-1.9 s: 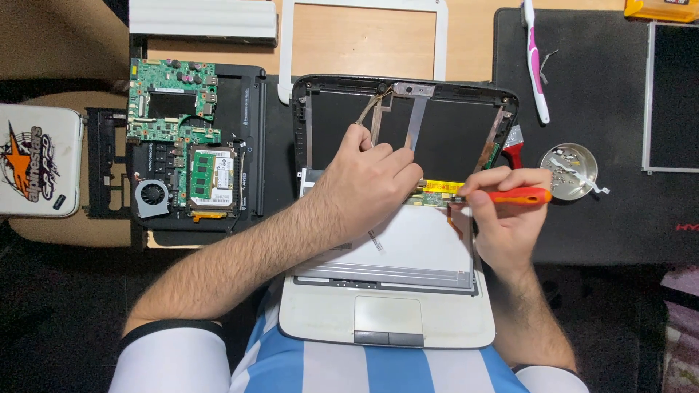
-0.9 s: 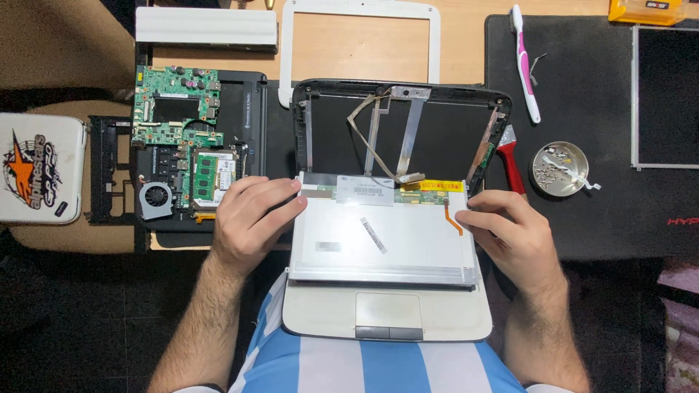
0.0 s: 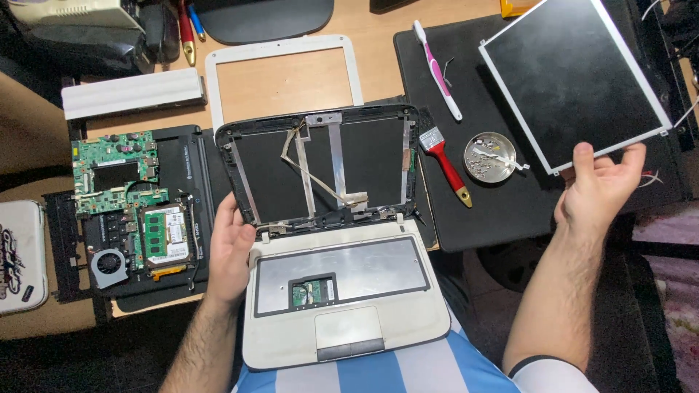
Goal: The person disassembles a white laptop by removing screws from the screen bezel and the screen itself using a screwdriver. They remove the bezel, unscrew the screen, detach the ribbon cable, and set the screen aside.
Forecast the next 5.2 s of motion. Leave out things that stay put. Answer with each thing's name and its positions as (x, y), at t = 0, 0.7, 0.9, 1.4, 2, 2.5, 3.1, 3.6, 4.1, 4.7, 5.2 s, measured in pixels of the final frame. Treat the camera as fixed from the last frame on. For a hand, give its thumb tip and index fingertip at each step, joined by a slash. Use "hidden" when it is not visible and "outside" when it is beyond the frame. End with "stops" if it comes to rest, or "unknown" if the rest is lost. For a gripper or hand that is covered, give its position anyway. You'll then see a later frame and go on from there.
LCD screen panel: (575, 82) (534, 96) (533, 102) (521, 108) (507, 99) (501, 87) (495, 86) stops
white laptop with open lid: (333, 235) (333, 235) (334, 235) (334, 234) (334, 235) (333, 235) (336, 234) (317, 198) (311, 188) (324, 185) (320, 174)
orange-handled screwdriver: hidden hidden hidden hidden hidden hidden hidden (412, 174) (408, 176) (397, 197) (349, 191)
left hand: (250, 226)/(244, 187) (256, 222)/(248, 191) (257, 224)/(246, 193) (258, 223)/(247, 191) (259, 223)/(248, 191) (258, 223)/(247, 192) (235, 208)/(254, 196) (208, 186)/(227, 178) (208, 174)/(200, 165) (314, 220)/(288, 176) (323, 215)/(286, 161)
right hand: (582, 142)/(615, 138) (527, 160)/(579, 124) (568, 145)/(574, 133) (548, 158)/(578, 136) (524, 164)/(547, 138) (516, 152)/(541, 135) (432, 257)/(428, 230) (407, 233)/(403, 205) (404, 194)/(405, 165) (366, 207)/(395, 197) (329, 192)/(350, 185)

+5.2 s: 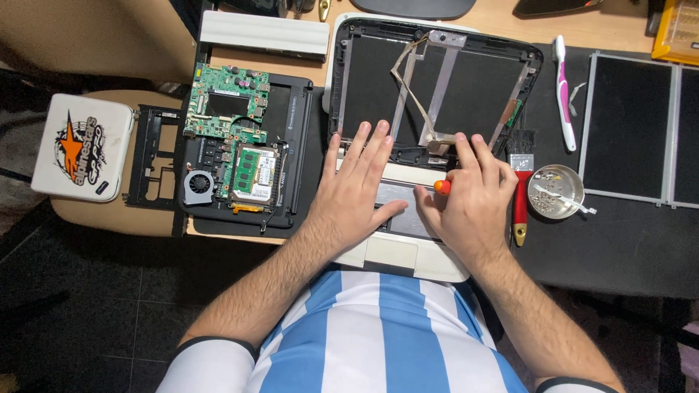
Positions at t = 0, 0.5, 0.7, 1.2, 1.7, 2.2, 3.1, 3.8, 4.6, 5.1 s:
orange-handled screwdriver: (442, 188) (527, 208) (513, 215) (501, 222) (495, 221) (500, 216) (502, 218) (507, 207) (632, 222) (542, 233)
left hand: (409, 203)/(394, 139) (392, 222)/(392, 184) (391, 227)/(390, 195) (391, 223)/(390, 196) (389, 223)/(389, 196) (388, 220)/(388, 196) (388, 220)/(388, 197) (388, 220)/(389, 195) (388, 228)/(376, 226) (389, 243)/(375, 230)
right hand: (422, 182)/(449, 182) (529, 196)/(519, 199) (504, 210)/(508, 205) (481, 215)/(489, 202) (497, 224)/(514, 199) (538, 208)/(512, 193) (503, 220)/(518, 208) (527, 208)/(516, 180) (612, 204)/(617, 208) (518, 230)/(504, 231)

